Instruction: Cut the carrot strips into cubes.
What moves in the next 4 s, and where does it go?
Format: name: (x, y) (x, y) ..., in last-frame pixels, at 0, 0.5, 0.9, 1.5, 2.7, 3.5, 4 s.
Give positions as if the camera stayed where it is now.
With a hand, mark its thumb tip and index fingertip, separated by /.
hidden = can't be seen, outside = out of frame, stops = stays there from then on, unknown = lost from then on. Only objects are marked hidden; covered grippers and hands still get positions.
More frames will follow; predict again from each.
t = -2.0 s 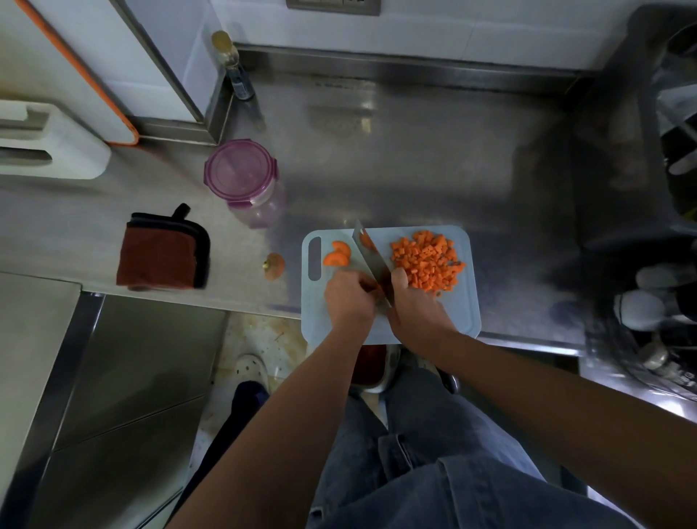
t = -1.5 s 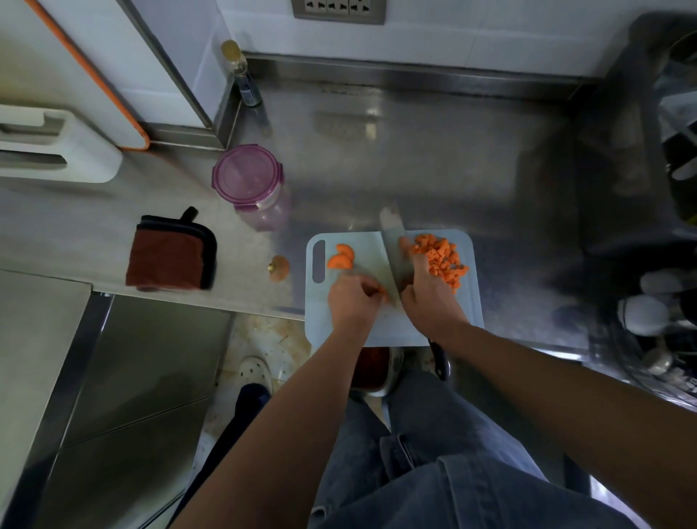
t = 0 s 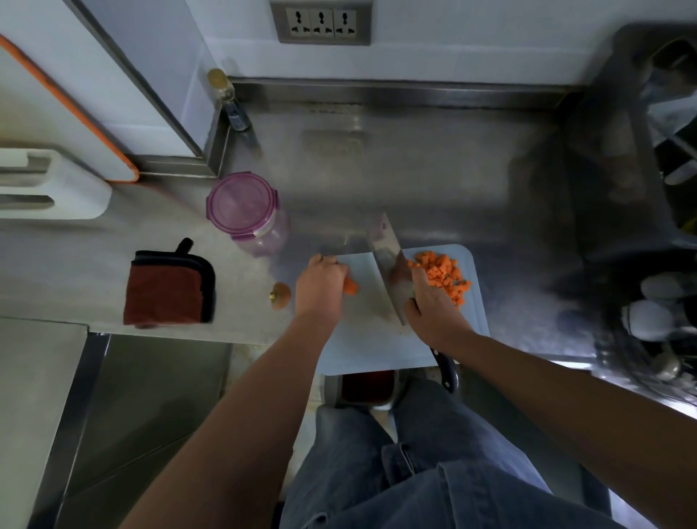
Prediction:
cleaver with black handle: (399, 284) (402, 295) (400, 297) (408, 285) (385, 317) (376, 324) (377, 322)
bunch of carrot slices and strips: (348, 285) (367, 312) (361, 306) (374, 310) hidden hidden hidden
left hand: (340, 280)/(346, 272) (358, 315)/(368, 311) (362, 298)/(350, 307) (366, 293)/(358, 301) (355, 281)/(366, 295) (351, 289)/(358, 307) (349, 288)/(359, 308)
right hand: (411, 298)/(406, 268) (415, 307)/(409, 274) (418, 315)/(410, 290) (424, 303)/(416, 274) (409, 291)/(394, 277) (404, 286)/(393, 258) (396, 289)/(392, 267)

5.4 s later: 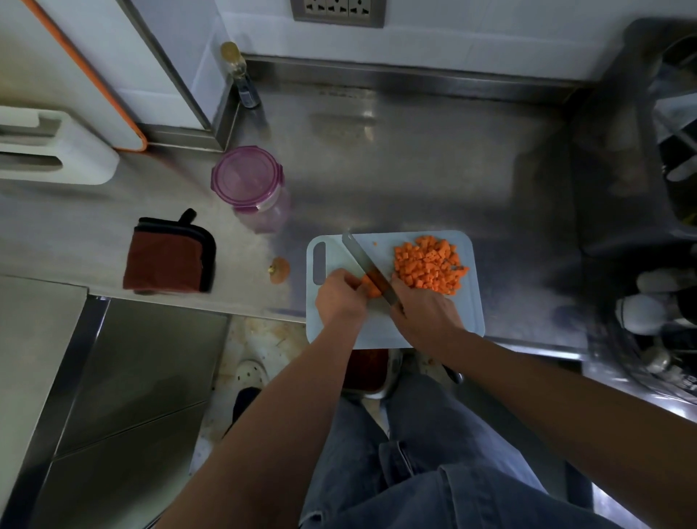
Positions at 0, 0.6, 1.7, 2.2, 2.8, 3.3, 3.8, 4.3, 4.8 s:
cleaver with black handle: (381, 284) (376, 274) (371, 274) (366, 271) (369, 271) (364, 274) (363, 270) (406, 243) (392, 263)
left hand: (364, 282)/(360, 285) (366, 282)/(363, 287) (367, 283)/(366, 289) (368, 285)/(365, 290) (361, 290)/(364, 296) (365, 292)/(365, 294) (364, 289)/(365, 292) (353, 278)/(352, 272) (369, 282)/(369, 278)
right hand: (391, 298)/(390, 285) (390, 284)/(384, 274) (392, 298)/(383, 280) (391, 298)/(380, 280) (387, 287)/(381, 273) (387, 291)/(378, 278) (384, 290)/(378, 279) (415, 254)/(417, 244) (405, 276)/(402, 249)

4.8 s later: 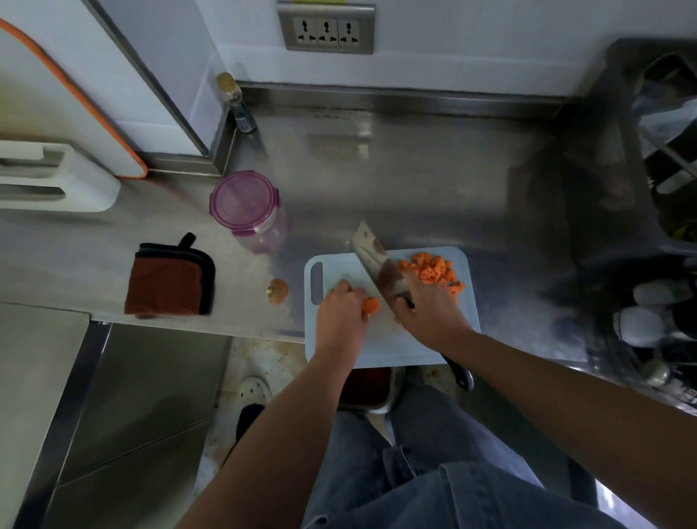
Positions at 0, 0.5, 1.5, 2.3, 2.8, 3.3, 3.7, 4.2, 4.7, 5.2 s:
cleaver with black handle: (388, 281) (374, 286) (377, 276) (360, 285) (366, 281) (360, 289) (366, 280) (360, 293) (377, 287) (361, 295)
bunch of carrot slices and strips: (370, 305) (368, 306) (368, 307) (366, 308) (363, 311) (360, 311) stops
left hand: (366, 301)/(367, 297) (367, 303)/(364, 302) (365, 304)/(363, 304) (356, 310)/(359, 314) (353, 308)/(358, 305) (352, 308)/(359, 309) (350, 308)/(355, 309) (350, 309)/(356, 315) (353, 310)/(352, 309) (349, 308)/(354, 310)
right hand: (401, 294)/(398, 268) (390, 301)/(387, 295) (387, 298)/(387, 276) (377, 312)/(374, 294) (381, 303)/(378, 286) (381, 315)/(375, 299) (378, 302)/(378, 288) (380, 321)/(372, 301) (389, 303)/(387, 285) (377, 319)/(375, 293)

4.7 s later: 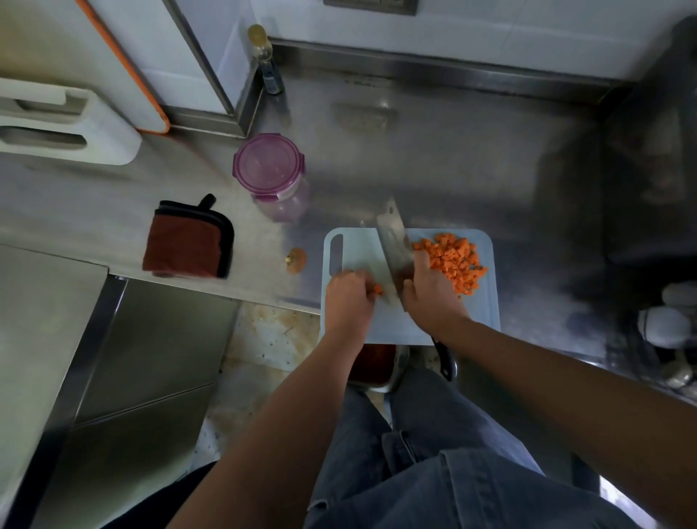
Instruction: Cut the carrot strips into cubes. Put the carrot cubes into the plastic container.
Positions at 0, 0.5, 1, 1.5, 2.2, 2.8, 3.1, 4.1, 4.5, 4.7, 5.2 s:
cleaver with black handle: (399, 264) (382, 271) (380, 269) (380, 284) (406, 268) (470, 258) (460, 239) (390, 294) (407, 263) (439, 245) (536, 254)
pile of carrot cubes: (452, 262) (452, 262) (452, 262) (452, 262) (452, 262) (430, 276) (435, 277) stops
left hand: (371, 286)/(370, 285) (367, 283)/(371, 286) (369, 285)/(370, 289) (354, 293)/(354, 278) (354, 294)/(351, 271) (390, 278)/(383, 256) (411, 247)/(405, 254) (369, 266)/(380, 282) (374, 243)/(389, 266) (420, 227)/(432, 248) (400, 279)/(379, 258)
right hand: (410, 281)/(409, 264) (396, 296)/(396, 270) (402, 297)/(398, 272) (392, 302)/(392, 277) (419, 286)/(418, 262) (480, 277)/(480, 259) (474, 272)/(469, 244) (417, 268)/(410, 257) (425, 277)/(435, 261) (465, 285)/(467, 250) (531, 301)/(535, 266)

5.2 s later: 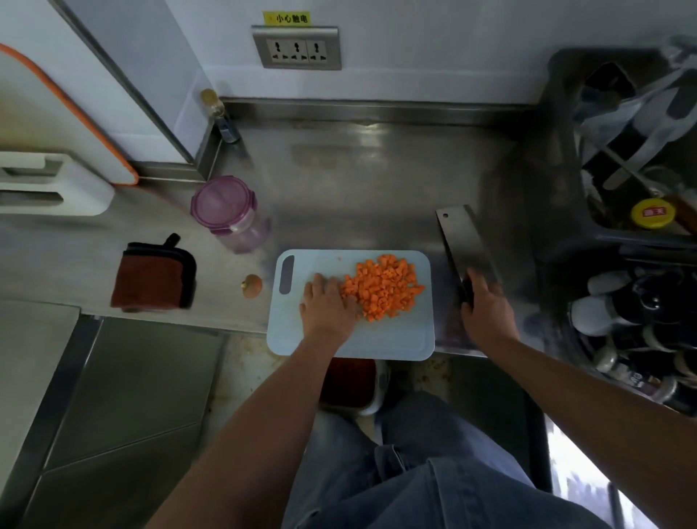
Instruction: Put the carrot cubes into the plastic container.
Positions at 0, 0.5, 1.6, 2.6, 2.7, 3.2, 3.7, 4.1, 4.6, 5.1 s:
clear round plastic container: (237, 229) (237, 229) (251, 231) (357, 297) (367, 292) (369, 304) (368, 304) (369, 301) (375, 287) (348, 273)
purple clip-on lid: (223, 203) (223, 203) (246, 206) (360, 289) (374, 273) (372, 298) (371, 297) (373, 294) (391, 274) (358, 258)
left hand: (348, 293)/(330, 277) (313, 276)/(314, 268) (232, 221)/(241, 231) (313, 251)/(319, 281) (339, 250)/(350, 278) (367, 279)/(360, 280) (369, 276)/(354, 287) (342, 254)/(326, 301) (341, 247)/(360, 283) (333, 232)/(360, 256)
right hand: (468, 303)/(468, 271) (393, 285)/(395, 247) (298, 286)/(303, 271) (379, 267)/(387, 293) (391, 266)/(398, 293) (402, 258)/(405, 276) (392, 264)/(402, 291) (386, 275)/(391, 281) (408, 266)/(404, 277) (347, 305)/(360, 250)

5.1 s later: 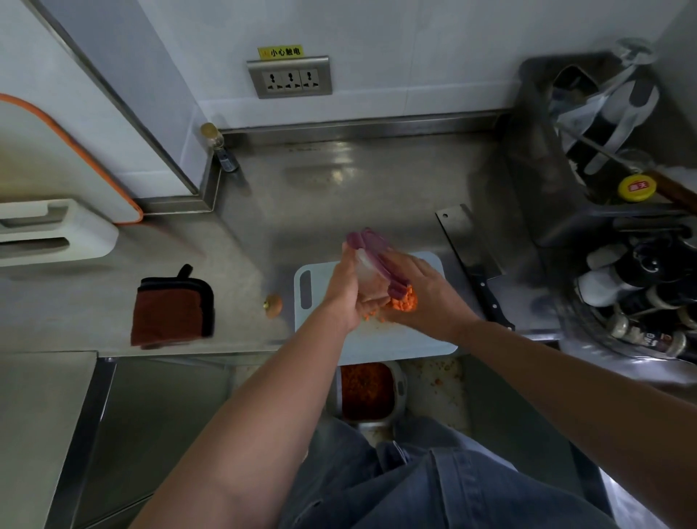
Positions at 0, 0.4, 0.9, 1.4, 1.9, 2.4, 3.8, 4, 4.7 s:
clear round plastic container: (370, 278) (354, 262) (341, 265) (369, 264) (370, 303) (365, 345) (402, 388) (408, 389) (414, 387)
purple clip-on lid: (380, 262) (411, 233) (417, 209) stops
left hand: (354, 240)/(380, 260) (327, 238)/(349, 257) (308, 249)/(331, 265) (331, 250)/(363, 266) (342, 291)/(350, 297) (338, 322)/(349, 329) (382, 371)/(386, 377) (385, 367)/(394, 376) (387, 374)/(397, 375)
right hand: (379, 307)/(383, 254) (438, 238)/(428, 235) (423, 228)/(422, 225) (387, 255)/(387, 253) (406, 284)/(410, 298) (405, 353)/(397, 341) (422, 364)/(400, 343) (434, 363)/(411, 349) (430, 305)/(425, 275)

